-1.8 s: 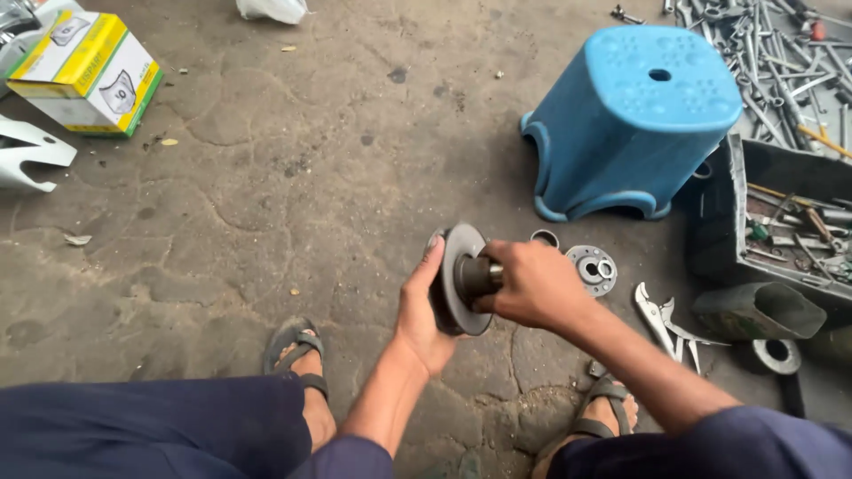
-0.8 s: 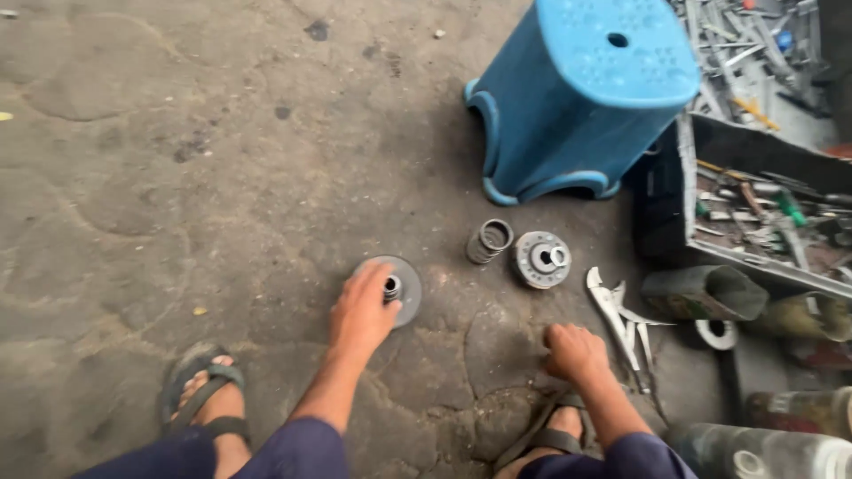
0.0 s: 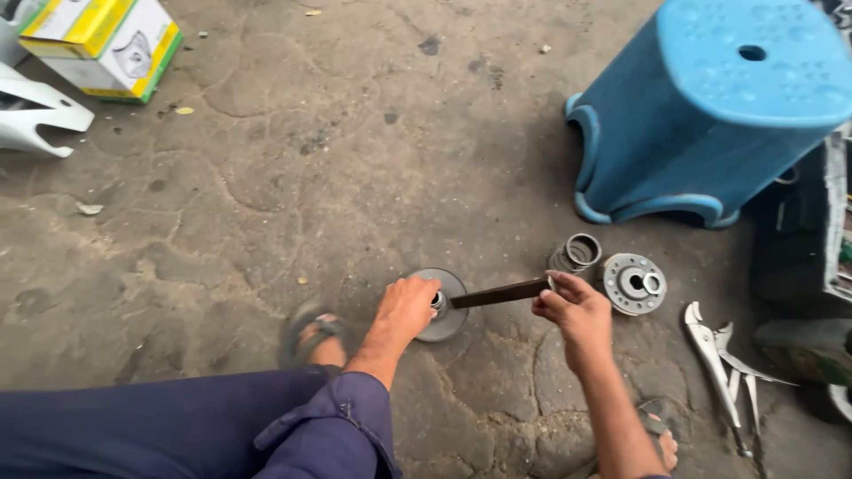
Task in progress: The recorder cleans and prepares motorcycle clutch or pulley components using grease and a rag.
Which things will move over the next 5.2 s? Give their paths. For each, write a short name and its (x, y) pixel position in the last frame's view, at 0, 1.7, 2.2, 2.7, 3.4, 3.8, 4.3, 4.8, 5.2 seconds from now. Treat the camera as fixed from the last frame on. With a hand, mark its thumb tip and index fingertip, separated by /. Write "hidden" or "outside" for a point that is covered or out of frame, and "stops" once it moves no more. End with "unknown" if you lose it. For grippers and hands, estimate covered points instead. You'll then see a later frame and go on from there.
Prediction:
grey metal pulley assembly: (435, 303) (442, 303) (426, 314) (430, 311) (425, 312) (418, 311) (421, 309) stops
flat steel bar: (502, 293) (531, 281) (510, 297) (513, 286) (516, 294) (516, 295) (518, 305) (477, 323) (463, 319)
thick hollow metal cylinder: (840, 402) (840, 402) (797, 405) (760, 408) (565, 300) (591, 310) (549, 361) stops
thin dark metal sleeve: (437, 302) hidden hidden hidden hidden hidden hidden (422, 312) (423, 305)
left hand: (433, 312)/(434, 290) (505, 298)/(502, 288) (487, 317)/(497, 301) (492, 305)/(498, 288) (500, 314)/(504, 297) (498, 313)/(502, 296) (502, 322)/(503, 305) (422, 342)/(408, 278) (426, 324)/(418, 285)
right hand: (546, 291)/(548, 271) (705, 369)/(747, 390) unknown

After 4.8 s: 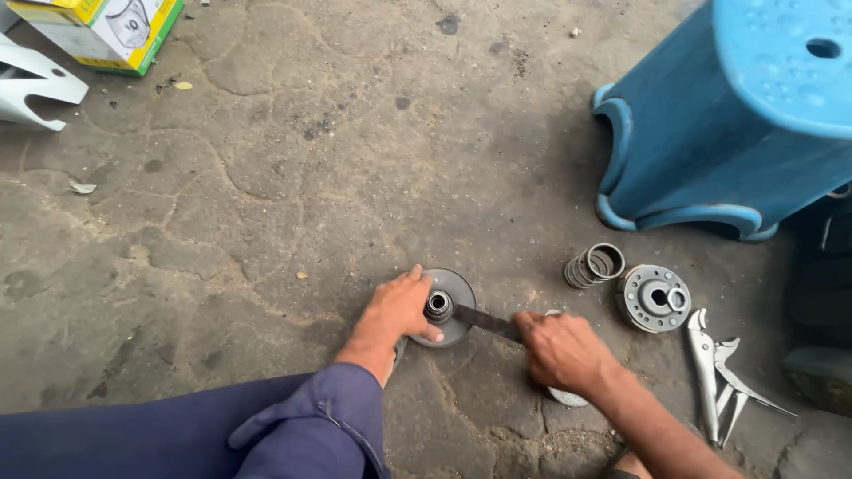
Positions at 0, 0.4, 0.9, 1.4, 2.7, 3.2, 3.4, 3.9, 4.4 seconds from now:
grey metal pulley assembly: (438, 306) (440, 301) (439, 301) (442, 303) (441, 274) (432, 254) (431, 257) (435, 258) (434, 265)
flat steel bar: (495, 325) (482, 322) (478, 323) (476, 332) (487, 307) (480, 325) (480, 325) (472, 310) (503, 373)
long green-handled screwdriver: hidden hidden hidden hidden (483, 212) (478, 201) (484, 215) (504, 257) (503, 248)
thin dark metal sleeve: (438, 309) (440, 301) (441, 302) (444, 303) (443, 272) (434, 253) (433, 256) (438, 260) (438, 265)
left hand: (437, 341)/(425, 273) (442, 321)/(435, 280) (439, 319)/(435, 282) (440, 319)/(439, 285) (444, 288)/(428, 257) (438, 268)/(420, 241) (439, 269)/(417, 241) (435, 270)/(439, 239) (435, 277)/(435, 248)
right hand: (549, 346)/(531, 320) (504, 350)/(491, 318) (493, 351)/(489, 321) (493, 360)/(487, 330) (492, 321)/(506, 299) (506, 270)/(519, 256) (524, 287)/(526, 274) (467, 339)/(491, 294) (519, 303)/(532, 284)

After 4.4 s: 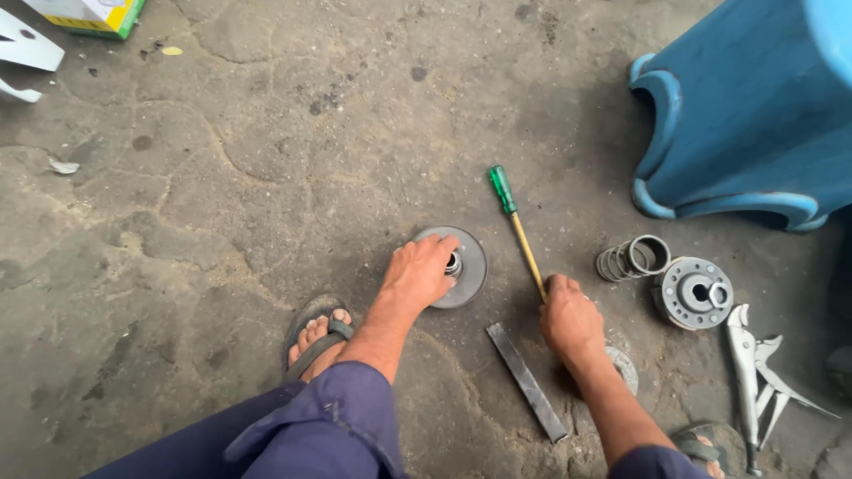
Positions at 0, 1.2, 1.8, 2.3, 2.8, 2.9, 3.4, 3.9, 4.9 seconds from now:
long green-handled screwdriver: (526, 247) (602, 343) (580, 346) (583, 315) (562, 325) (563, 332) (583, 333) (566, 320) (555, 328)
left hand: (451, 279)/(451, 247) (431, 312)/(441, 242) (435, 315)/(440, 246) (436, 307)/(440, 245) stops
right hand: (541, 306)/(556, 285) (628, 377)/(630, 348) (602, 366)/(609, 368) (616, 346)/(617, 320) (600, 350)/(598, 352) (598, 355)/(597, 363) (620, 338)/(621, 367) (607, 345)/(609, 334) (589, 345)/(584, 345)

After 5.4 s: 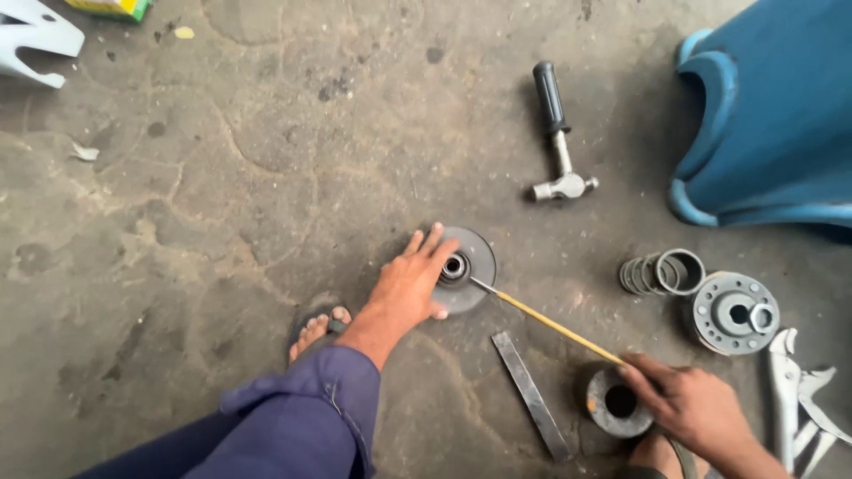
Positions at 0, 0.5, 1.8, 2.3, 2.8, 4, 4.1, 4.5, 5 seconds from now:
grey metal pulley assembly: (455, 269) (454, 267) (466, 261) (493, 267) (510, 260) (495, 267) (498, 267) (494, 268) (468, 286)
long green-handled screwdriver: (586, 343) (591, 324) (630, 344) stops
thin dark metal sleeve: (455, 269) (454, 269) (477, 275) hidden hidden hidden hidden (496, 294) (482, 304)
left hand: (441, 312)/(455, 242) (438, 316)/(440, 238) (465, 241)/(450, 217) (511, 271)/(491, 262) (518, 264)/(505, 240) (515, 275)/(496, 260) (514, 271)/(493, 257) (503, 273)/(484, 255) (498, 272)/(493, 245)
right hand: (631, 378)/(631, 360) (627, 345)/(629, 343) (469, 282)/(489, 249) (473, 299)/(484, 310) (494, 287)/(515, 282) (473, 310)/(477, 320) (475, 313)/(481, 319) (483, 317)/(495, 318) (480, 334)/(494, 319)

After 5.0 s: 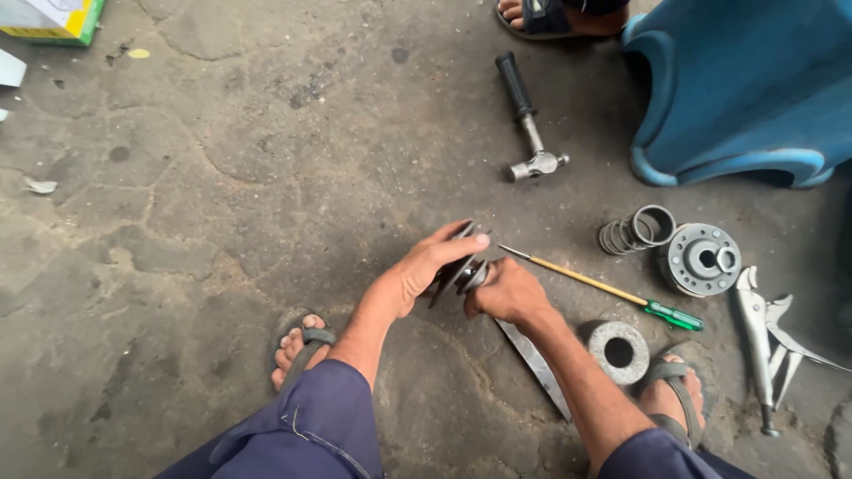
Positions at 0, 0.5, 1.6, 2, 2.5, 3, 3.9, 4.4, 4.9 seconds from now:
grey metal pulley assembly: (457, 265) (401, 225) (435, 248) (434, 267) (444, 269) (449, 269) (417, 264) (435, 257) (442, 258)
thin dark metal sleeve: (474, 275) (528, 252) (564, 236) stops
left hand: (486, 241)/(474, 223) (392, 179)/(415, 194) (381, 216)/(438, 208) (368, 216)/(436, 218) (353, 226)/(431, 213) (388, 228)/(448, 220) (364, 248)/(398, 229) (395, 235)/(391, 214) (415, 238)/(402, 212)
right hand: (473, 309)/(483, 295) (526, 250)/(541, 244) (440, 303)/(486, 216) (442, 334)/(465, 205) (447, 333)/(461, 201) (457, 333)/(453, 210) (442, 266)/(478, 245) (464, 265)/(489, 257) (470, 267)/(493, 261)

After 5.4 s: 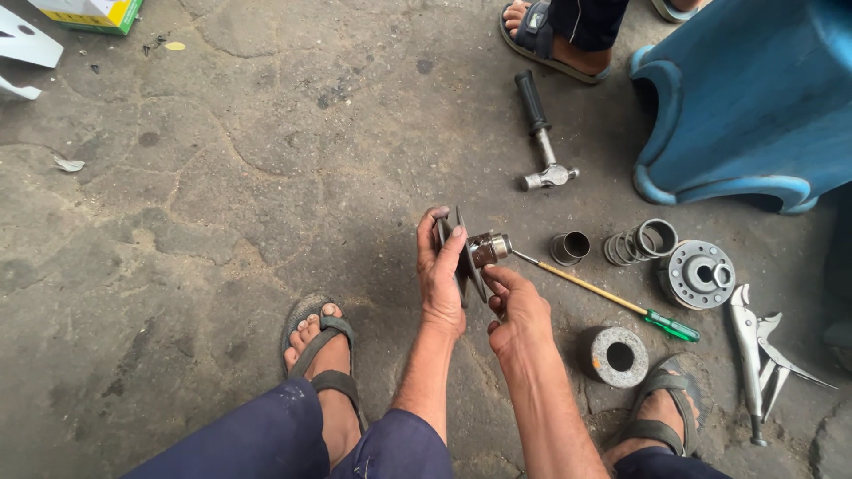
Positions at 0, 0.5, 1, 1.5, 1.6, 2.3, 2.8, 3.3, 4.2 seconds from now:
grey metal pulley assembly: (467, 255) (468, 252) (491, 290) (490, 295) (483, 280) (478, 259) (472, 263) (459, 278) (472, 260)
small metal guide pin: hidden hidden hidden hidden hidden hidden (495, 272) (548, 288) (542, 296)
left hand: (458, 231)/(447, 211) (457, 229)/(444, 208) (475, 261)/(455, 239) (462, 258)/(449, 241) (463, 249)/(452, 230) (456, 233)/(444, 216) (435, 235)/(434, 217) (408, 252)/(440, 238) (445, 269)/(451, 257)
right hand: (492, 267)/(493, 272) (488, 264)/(495, 266) (514, 293)/(538, 290) (508, 289)/(541, 284) (511, 288)/(546, 283) (508, 269)/(538, 264) (503, 276)/(531, 270) (553, 295)/(563, 283) (543, 314)/(552, 292)

